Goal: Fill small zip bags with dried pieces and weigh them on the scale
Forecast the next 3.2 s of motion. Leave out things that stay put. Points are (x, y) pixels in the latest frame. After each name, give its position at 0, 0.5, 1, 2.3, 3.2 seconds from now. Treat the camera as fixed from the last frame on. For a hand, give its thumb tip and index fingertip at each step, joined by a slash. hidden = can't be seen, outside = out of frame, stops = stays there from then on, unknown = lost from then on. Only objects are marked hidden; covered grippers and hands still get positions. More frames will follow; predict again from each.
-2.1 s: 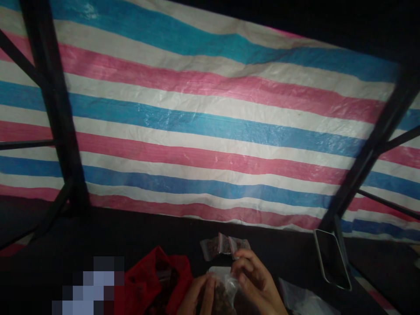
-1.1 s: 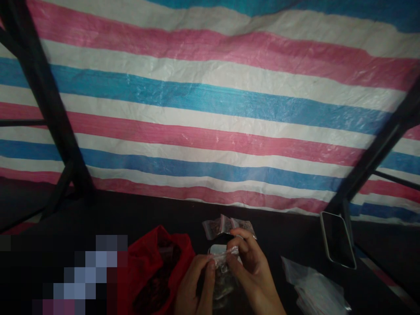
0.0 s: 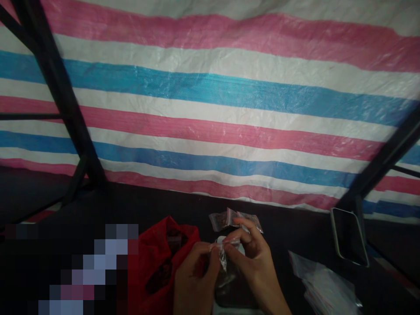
small clear zip bag of dried pieces: (226, 267) (229, 269) (228, 266) (261, 227) (259, 234)
red plastic bag of dried pieces: (161, 264) (161, 264) (161, 264) (169, 257) (163, 263)
left hand: (216, 246)/(218, 255) (221, 246)/(224, 253) (222, 247)/(221, 252) (151, 249)/(142, 238) (153, 263)/(166, 257)
right hand: (225, 242)/(233, 222) (235, 243)/(239, 225) (226, 243)/(232, 226) (250, 217)/(247, 214) (205, 272)/(195, 234)

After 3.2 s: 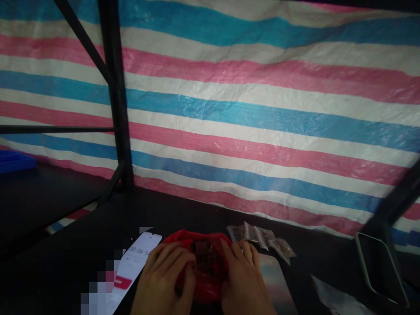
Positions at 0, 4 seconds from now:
red plastic bag of dried pieces: (200, 262) (194, 268)
right hand: (229, 282)/(217, 243) (223, 269)/(207, 268)

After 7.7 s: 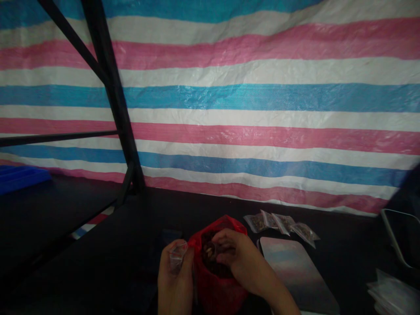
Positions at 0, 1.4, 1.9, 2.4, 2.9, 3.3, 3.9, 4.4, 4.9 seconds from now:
small clear zip bag: (177, 261) (222, 259) (220, 260) (216, 260) (191, 247) (205, 260) (182, 266) (177, 261) (188, 264)
small clear plastic scoop cup: (222, 250) (236, 247) (233, 249) (229, 248) (234, 231) (230, 239) (226, 250) (222, 258) (238, 258)
left hand: (191, 244)/(183, 243) (221, 261)/(218, 239) (221, 259)/(215, 237) (222, 261)/(222, 243) (191, 240)/(185, 229) (205, 266)/(197, 241) (202, 253)/(190, 242) (201, 251)/(185, 239) (199, 253)/(182, 238)
right hand: (220, 263)/(211, 247) (238, 256)/(225, 246) (242, 258)/(222, 253) (236, 254)/(218, 259) (235, 237)/(219, 226) (249, 272)/(230, 272) (241, 270)/(219, 257) (231, 272)/(212, 257) (247, 270)/(224, 251)

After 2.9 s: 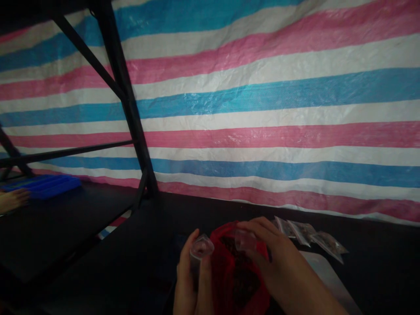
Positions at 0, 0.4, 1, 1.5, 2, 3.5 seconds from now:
small clear zip bag: (200, 255) (216, 268) (192, 274) (187, 268) (198, 274) (213, 274)
small clear plastic scoop cup: (245, 240) (241, 248) (237, 259) (233, 268) (252, 269) (240, 254)
left hand: (200, 249)/(194, 235) (216, 275)/(208, 248) (212, 262)/(200, 249) (211, 259)/(196, 245) (208, 263)/(191, 245) (203, 250)/(209, 235)
right hand: (246, 246)/(228, 234) (263, 286)/(243, 284) (255, 283)/(231, 266) (244, 284)/(223, 267) (262, 283)/(235, 261) (246, 262)/(229, 241)

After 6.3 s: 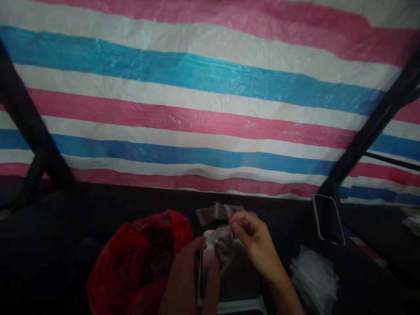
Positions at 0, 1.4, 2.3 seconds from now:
small clear zip bag: (224, 250) (232, 250) (234, 251)
left hand: (208, 246)/(206, 237) (200, 233)/(200, 233) (191, 233)/(195, 234)
right hand: (229, 220)/(228, 225) (235, 226)/(231, 217) (249, 214)/(245, 215)

